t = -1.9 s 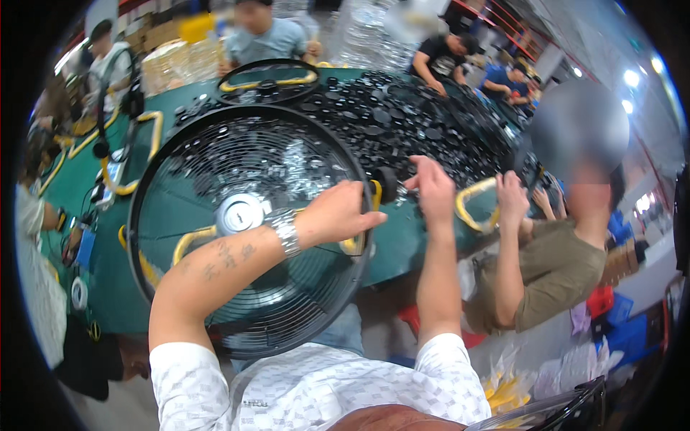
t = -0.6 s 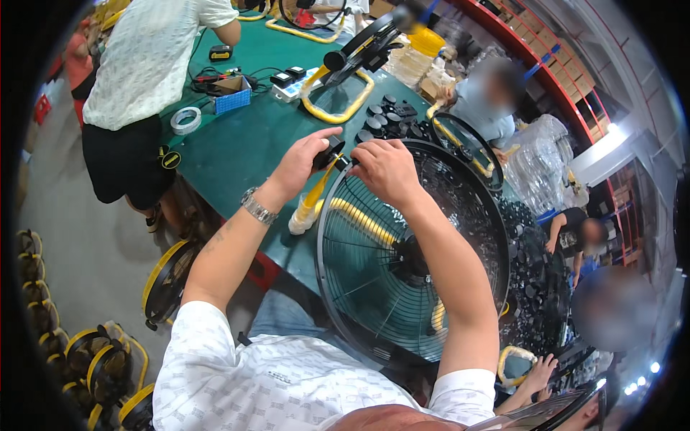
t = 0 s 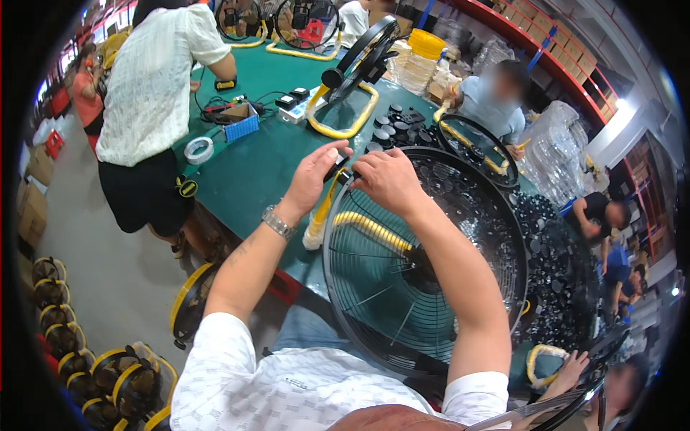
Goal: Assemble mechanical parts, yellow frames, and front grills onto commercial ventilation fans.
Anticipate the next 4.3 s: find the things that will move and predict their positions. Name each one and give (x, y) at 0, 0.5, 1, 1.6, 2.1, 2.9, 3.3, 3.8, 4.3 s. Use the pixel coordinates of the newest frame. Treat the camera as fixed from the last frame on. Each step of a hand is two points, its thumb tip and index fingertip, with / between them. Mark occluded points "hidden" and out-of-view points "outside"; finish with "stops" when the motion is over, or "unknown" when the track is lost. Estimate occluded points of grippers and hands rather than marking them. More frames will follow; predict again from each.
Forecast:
black round plastic knob: (335, 165) (335, 165) (335, 163) (332, 167) (318, 169) (329, 167) (330, 167) (331, 165) (356, 168)
left hand: (329, 151)/(345, 144) (326, 154)/(336, 144) (336, 154)/(345, 152) (330, 151)/(342, 140) (317, 155)/(327, 143) (320, 151)/(338, 147) (321, 157)/(336, 149) (305, 173)/(295, 161) (369, 148)/(352, 159)

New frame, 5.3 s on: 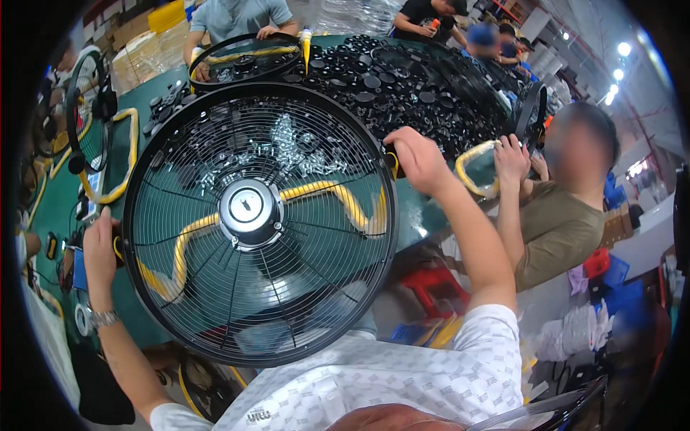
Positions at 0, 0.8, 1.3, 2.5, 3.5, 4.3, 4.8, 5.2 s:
black round plastic knob: (397, 163) (409, 151) (405, 162) (406, 155) hidden (400, 157) (399, 160) (389, 155)
left hand: (105, 216)/(111, 226) (106, 245)/(106, 223) (101, 244)/(104, 222) (108, 243)/(107, 223) (112, 216)/(120, 217) (103, 247)/(105, 225) (105, 243)/(106, 223) (108, 221)/(117, 226)
right hand: (392, 151)/(387, 145) (380, 130)/(382, 139) (376, 145)/(381, 151) (376, 146)/(380, 150) (397, 141)/(392, 138) (374, 131)/(375, 141) (370, 134)/(371, 147) (380, 139)/(378, 140)

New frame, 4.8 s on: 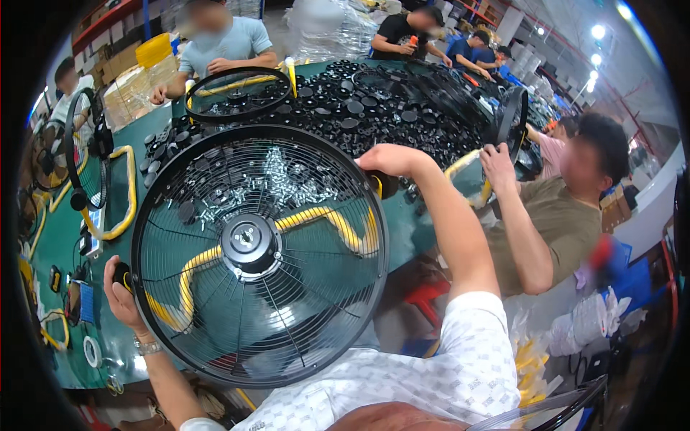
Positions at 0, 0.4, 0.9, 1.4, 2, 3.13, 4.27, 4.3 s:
left hand: (114, 278)/(113, 259) (115, 258)/(124, 262) (111, 261)/(116, 257) (109, 258)/(118, 263) (108, 256)/(117, 259) (113, 262)/(120, 254) (112, 281)/(114, 261) (111, 281)/(113, 261)
right hand: (355, 162)/(358, 174) (365, 166)/(363, 166) (371, 171)/(368, 167) (373, 175)/(368, 166) (373, 168)/(368, 163) (363, 164)/(360, 166) (361, 158)/(365, 171) (361, 157)/(363, 169)

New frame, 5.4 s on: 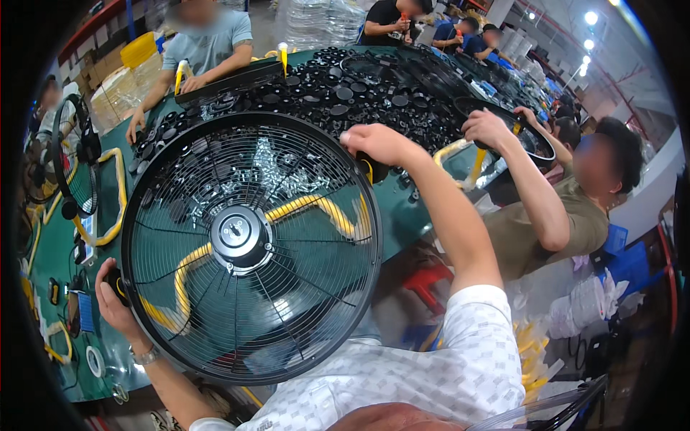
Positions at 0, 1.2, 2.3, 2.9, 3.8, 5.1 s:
left hand: (102, 283)/(106, 264) (95, 272)/(103, 262) (99, 270)/(107, 265) (107, 276)/(111, 262) (101, 265)/(114, 267) (103, 275)/(114, 266)
right hand: (348, 137)/(351, 140) (361, 153)/(357, 145) (366, 145)/(359, 149) (377, 161)/(370, 144) (371, 159)/(364, 148) (360, 142)/(357, 143)

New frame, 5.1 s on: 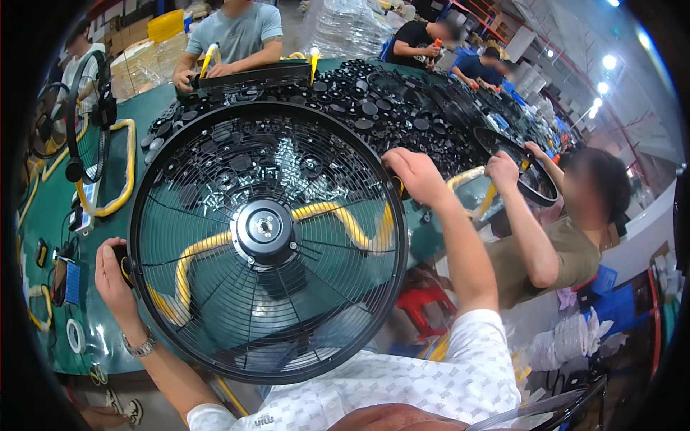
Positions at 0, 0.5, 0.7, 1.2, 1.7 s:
left hand: (104, 248)/(117, 241) (106, 249)/(119, 242) (106, 253)/(117, 241) (110, 229)/(112, 244) (102, 256)/(109, 237)
right hand: (395, 159)/(390, 160) (397, 165)/(392, 163) (395, 160)/(388, 166) (410, 158)/(393, 160) (415, 169)/(397, 163)

